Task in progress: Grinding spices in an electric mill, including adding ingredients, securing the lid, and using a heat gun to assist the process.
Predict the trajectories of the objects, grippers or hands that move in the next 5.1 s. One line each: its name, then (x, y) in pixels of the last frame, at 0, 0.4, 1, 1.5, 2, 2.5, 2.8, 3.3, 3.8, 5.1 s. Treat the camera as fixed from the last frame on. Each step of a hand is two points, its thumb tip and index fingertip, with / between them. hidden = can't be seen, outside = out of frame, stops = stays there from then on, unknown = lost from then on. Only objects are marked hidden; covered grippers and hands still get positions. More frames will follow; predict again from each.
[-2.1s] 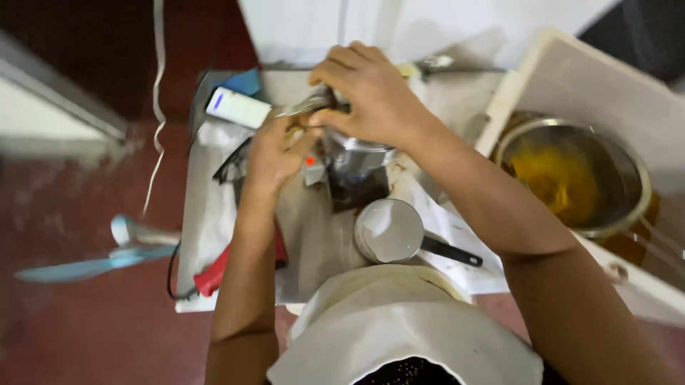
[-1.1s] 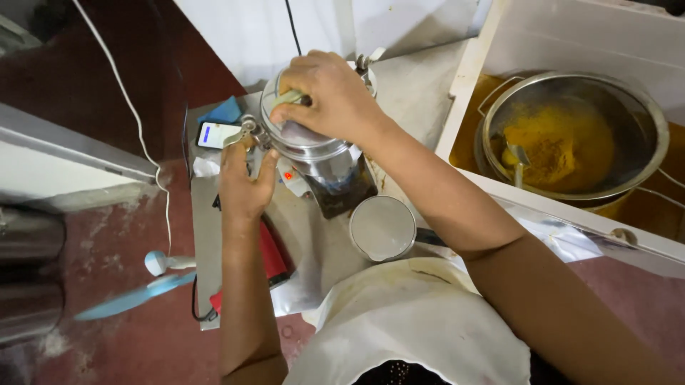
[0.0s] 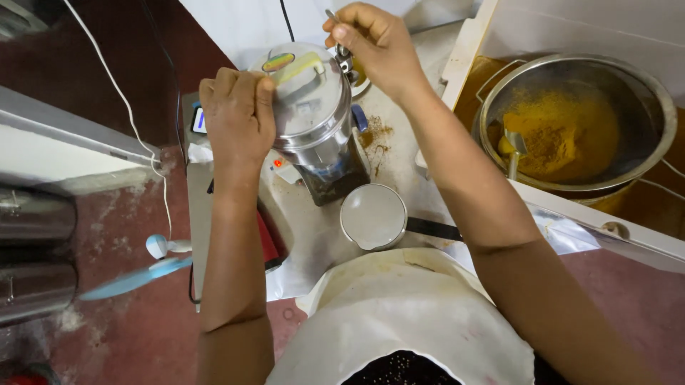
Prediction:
metal lid clamp with lever: (342, 51) (345, 50) (342, 69) (344, 59) (338, 58) (344, 62) (352, 81) (346, 57) (353, 80) (346, 68)
left hand: (267, 80)/(267, 83) (292, 66)/(264, 89) (370, 49)/(344, 45) (327, 29)/(340, 27) (314, 12)/(319, 30) (357, 33)/(337, 29) (354, 57)/(344, 58) (319, 49)/(318, 56) (368, 44)/(367, 56) (366, 26)/(354, 31)
right hand: (335, 26)/(331, 33) (372, 71)/(360, 68) (354, 82)/(345, 80) (354, 81)/(344, 80) (354, 80)/(344, 81) (354, 78)/(349, 84) (353, 81)/(347, 81) (356, 81)/(347, 83) (355, 83)/(353, 86) (356, 84)/(347, 79)

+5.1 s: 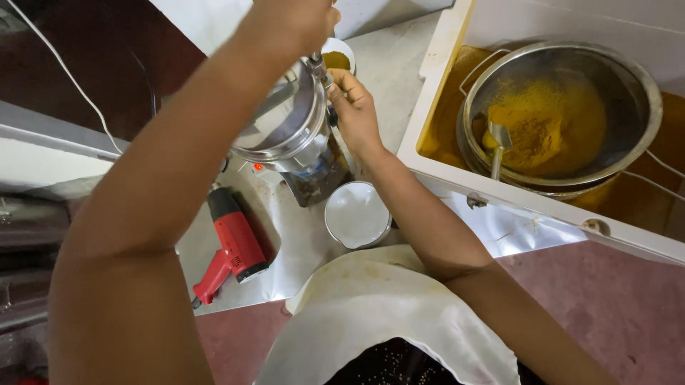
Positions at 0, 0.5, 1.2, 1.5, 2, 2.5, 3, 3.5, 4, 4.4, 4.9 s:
metal lid clamp with lever: (318, 66) (324, 82) (315, 60) (316, 62) (320, 65) (312, 57) (312, 60) (313, 63) (314, 72) (315, 62) (302, 52)
left hand: (336, 22)/(324, 28) (309, 78)/(316, 75) (284, 76)/(293, 76) (298, 45)/(297, 50) (312, 50)/(296, 47) (300, 14)/(293, 37) (315, 63)/(323, 57) (343, 13)/(312, 43) (322, 18)/(319, 40) outside/(324, 35) (253, 82)/(252, 63)
right hand: (328, 83)/(320, 78) (326, 81)/(318, 72) (327, 78)/(318, 76) (326, 78)/(317, 76) (326, 80)/(320, 78) (325, 81)/(315, 77) (326, 83)/(320, 77) (328, 82)/(317, 81) (327, 85)/(316, 86) (335, 83)/(327, 69) (300, 18)/(282, 13)

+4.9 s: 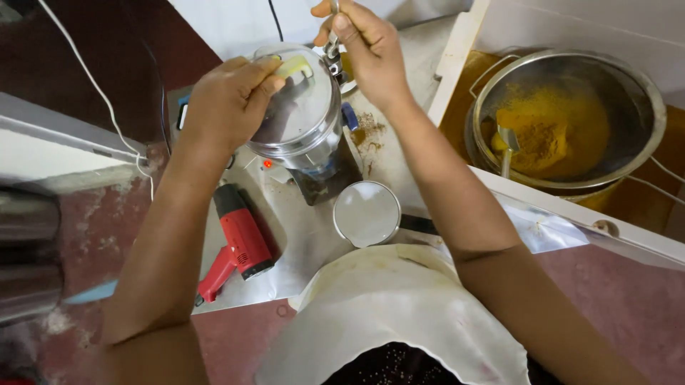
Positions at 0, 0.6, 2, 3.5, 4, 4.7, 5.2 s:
metal lid clamp with lever: (333, 51) (328, 48) (338, 38) (343, 75) (332, 50) (331, 53) (335, 56)
left hand: (278, 80)/(277, 62) (284, 70)/(284, 58) (284, 67)/(285, 56) unknown
right hand: (336, 18)/(315, 12) (349, 24)/(314, 23) (373, 20)/(362, 30) (347, 83)/(343, 70) stops

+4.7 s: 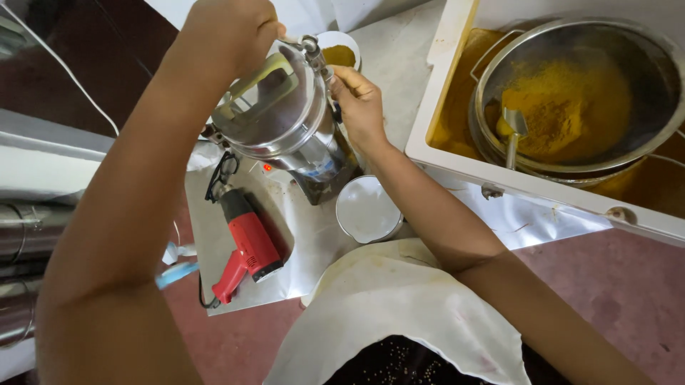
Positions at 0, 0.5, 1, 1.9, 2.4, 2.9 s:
left hand: (281, 26)/(260, 39) (266, 42)/(254, 51) (255, 49)/(254, 49) unknown

